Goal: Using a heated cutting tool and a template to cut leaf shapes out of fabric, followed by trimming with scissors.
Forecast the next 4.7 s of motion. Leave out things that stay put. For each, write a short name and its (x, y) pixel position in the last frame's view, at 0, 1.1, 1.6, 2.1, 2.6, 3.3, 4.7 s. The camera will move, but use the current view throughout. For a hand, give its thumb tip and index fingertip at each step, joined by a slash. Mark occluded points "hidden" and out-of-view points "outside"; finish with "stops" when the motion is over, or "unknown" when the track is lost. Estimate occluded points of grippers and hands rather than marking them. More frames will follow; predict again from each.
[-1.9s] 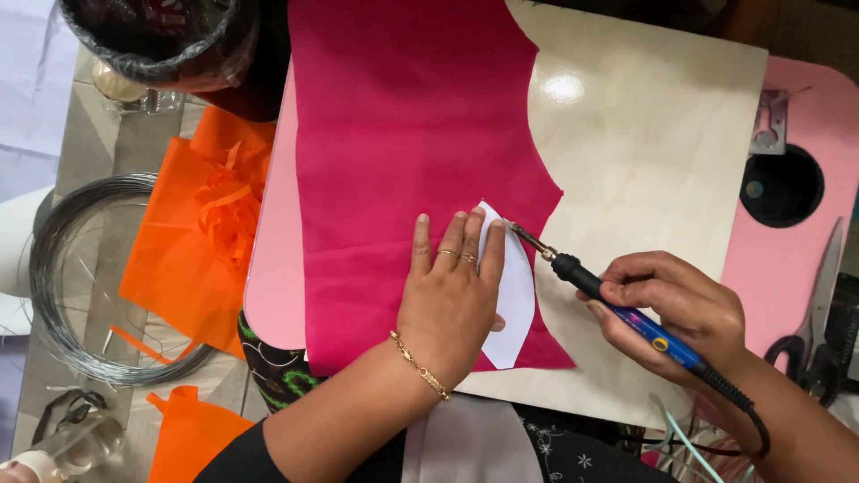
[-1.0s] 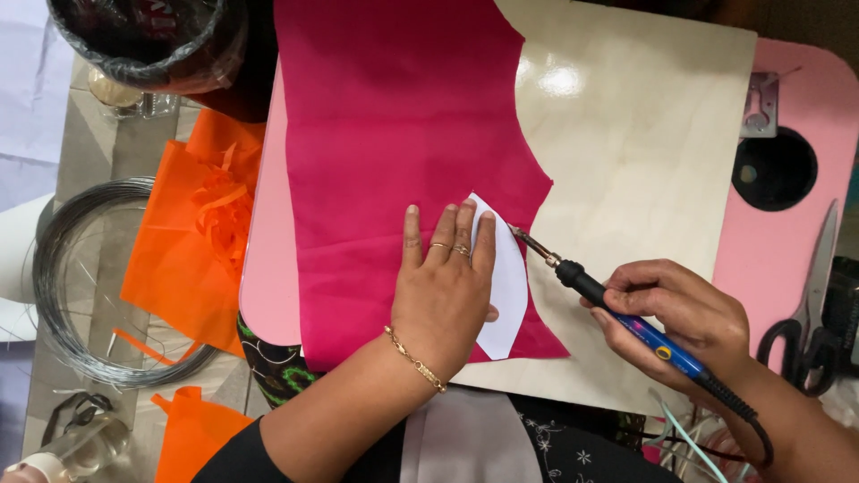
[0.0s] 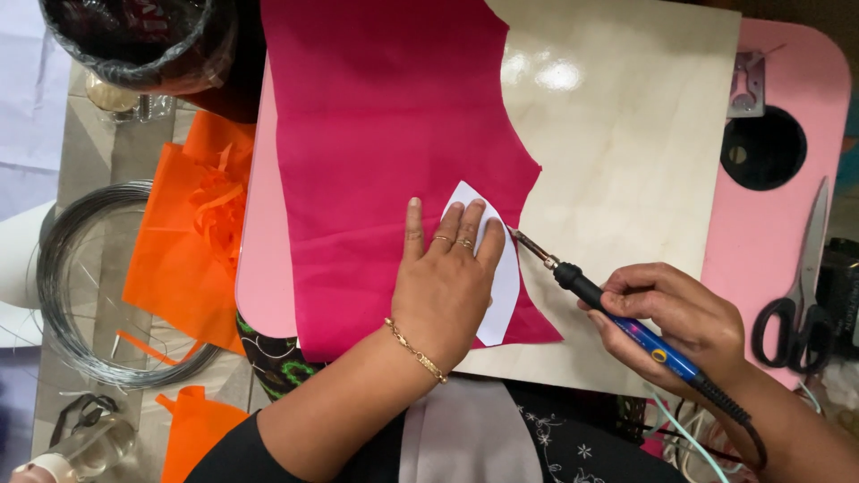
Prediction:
blue and black soldering iron: (609, 307) (608, 348) (605, 368) (601, 388) (607, 419) (604, 411) (595, 375)
magenta fabric sheet: (389, 156) (388, 163) (386, 168) (386, 172) (386, 179) (396, 189) (375, 208)
left hand: (477, 278)/(491, 223) (493, 320)/(500, 240) (493, 325)/(500, 241) (495, 326)/(500, 242) (496, 328)/(500, 245) (501, 338)/(502, 248) (522, 327)/(493, 240)
right hand: (591, 317)/(607, 304) (587, 353)/(603, 339) (584, 366)/(597, 359) (581, 383)/(596, 378) (591, 417)/(616, 423) (590, 406)/(615, 423) (578, 366)/(597, 373)

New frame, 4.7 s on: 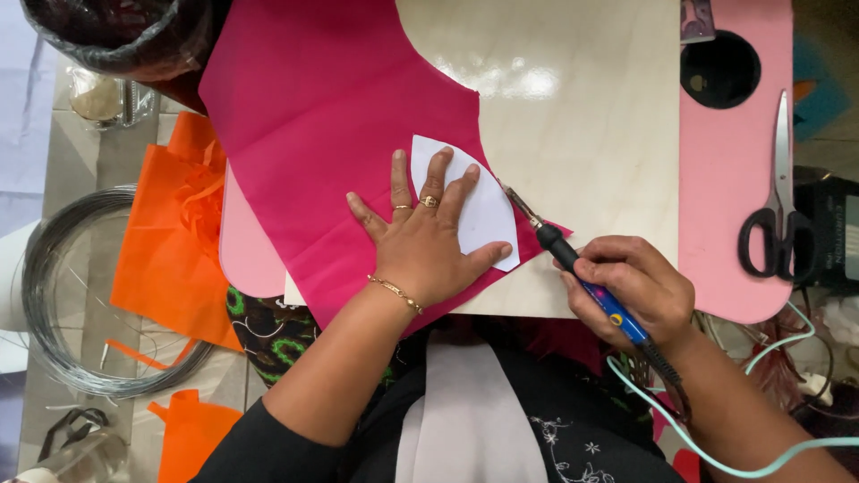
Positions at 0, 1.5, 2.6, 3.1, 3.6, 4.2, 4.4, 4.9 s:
blue and black soldering iron: (582, 274) (585, 281) (581, 312) (577, 327) (575, 340) (575, 354) (575, 358) (573, 369)
right hand: (565, 271)/(584, 269) (569, 284)/(588, 278) (565, 309)/(584, 314) (560, 328)/(581, 330) (560, 342)/(580, 343) (560, 354)/(580, 357) (560, 359)/(581, 364) (561, 371)/(583, 376)

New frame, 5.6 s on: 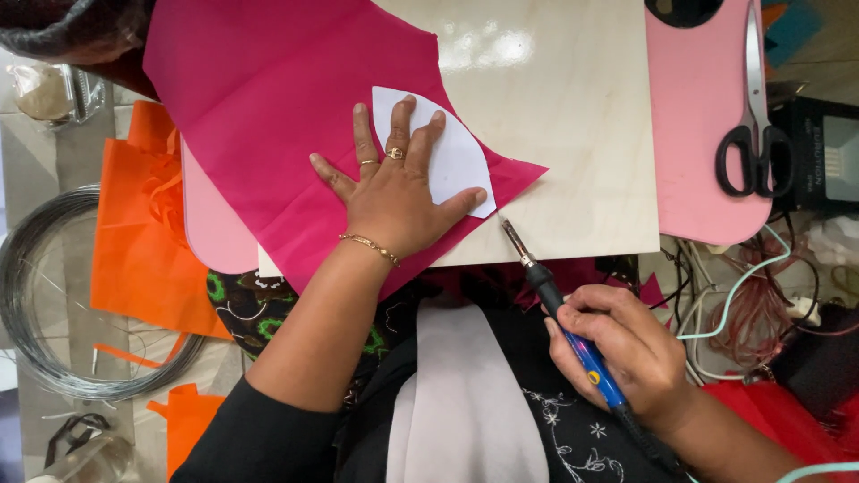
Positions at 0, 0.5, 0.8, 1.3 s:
blue and black soldering iron: (560, 311) (621, 285) (596, 118) (568, 89)
right hand: (547, 323)/(571, 319) (603, 297)/(615, 285) (522, 169)/(568, 127) (506, 149)/(548, 97)

